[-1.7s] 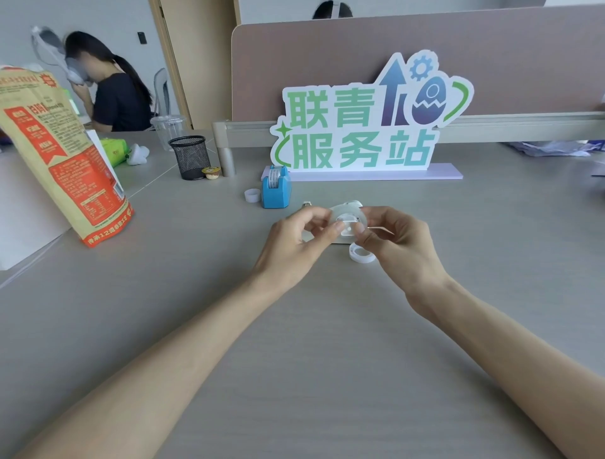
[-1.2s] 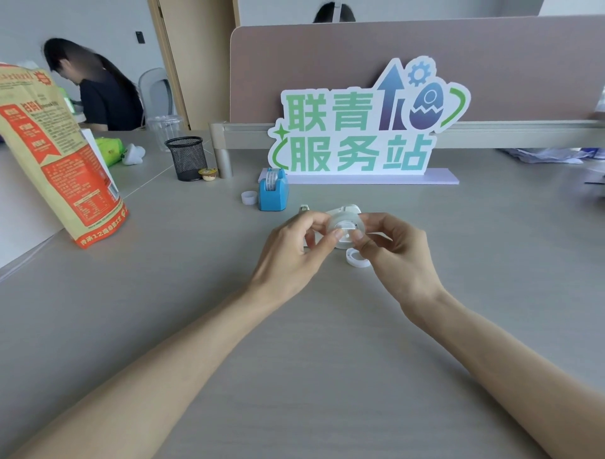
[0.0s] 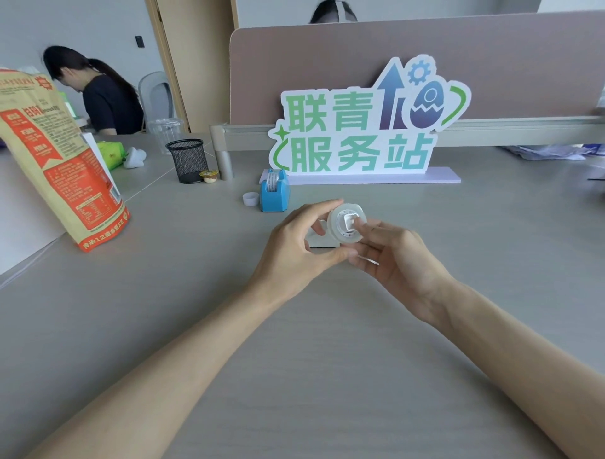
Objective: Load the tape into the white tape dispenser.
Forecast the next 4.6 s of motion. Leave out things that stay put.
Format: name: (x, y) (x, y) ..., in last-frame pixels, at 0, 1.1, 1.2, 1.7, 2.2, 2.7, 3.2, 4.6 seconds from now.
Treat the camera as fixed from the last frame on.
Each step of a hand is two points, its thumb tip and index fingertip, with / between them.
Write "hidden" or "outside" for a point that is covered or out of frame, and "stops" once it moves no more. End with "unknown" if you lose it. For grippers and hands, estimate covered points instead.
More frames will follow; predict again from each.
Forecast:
clear tape roll with white hub: (347, 223) (348, 230) (349, 227) (354, 216) (350, 217) (348, 214) (353, 204) (343, 216)
left hand: (355, 248)/(342, 200) (357, 251)/(349, 205) (356, 249)/(345, 203) (337, 223)/(332, 207) (327, 215)/(332, 217) (320, 211)/(320, 216) (323, 202)/(323, 203) (324, 203)/(319, 203)
right hand: (354, 224)/(340, 230) (348, 222)/(340, 233) (352, 219)/(345, 235) (358, 214)/(339, 224) (363, 209)/(355, 202) (362, 217)/(358, 210) (369, 205)/(363, 197) (364, 210)/(354, 194)

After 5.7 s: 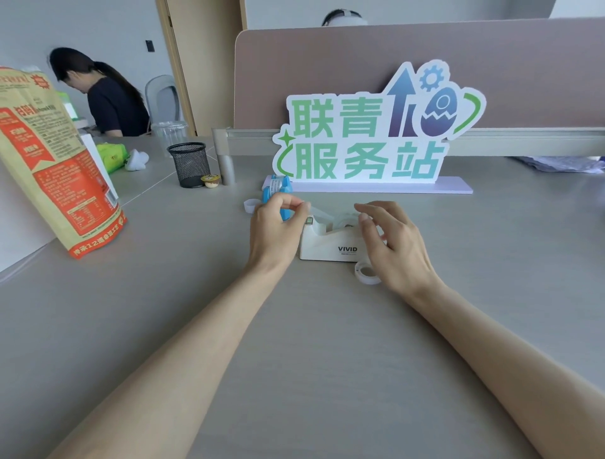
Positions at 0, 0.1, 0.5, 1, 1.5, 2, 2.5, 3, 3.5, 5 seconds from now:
clear tape roll with white hub: (348, 224) (347, 224) (347, 224) (348, 223) (348, 223) (348, 223) (348, 223) (349, 222) (339, 221) (333, 190)
white tape dispenser: (340, 245) (340, 245) (340, 245) (340, 245) (340, 245) (340, 245) (340, 245) (341, 244) (338, 238) (333, 205)
small white tape core ring: (369, 273) (369, 273) (369, 273) (369, 273) (369, 273) (369, 273) (369, 273) (369, 273) (369, 273) (373, 238)
left hand: (306, 203)/(305, 207) (300, 200)/(299, 205) (286, 203)/(287, 203) (284, 214)/(285, 213) (296, 226)/(280, 214) (295, 227)/(290, 222) (295, 243)/(295, 232) (313, 229)/(308, 247) (340, 255)/(326, 227) (310, 245)/(316, 235)
right hand: (366, 216)/(354, 208) (367, 216)/(355, 208) (366, 216)/(358, 205) (370, 221)/(357, 206) (370, 221)/(358, 213) (368, 227)/(358, 213) (367, 227)/(359, 213) (375, 223)/(359, 216) (349, 238)/(352, 227) (367, 244)/(364, 228)

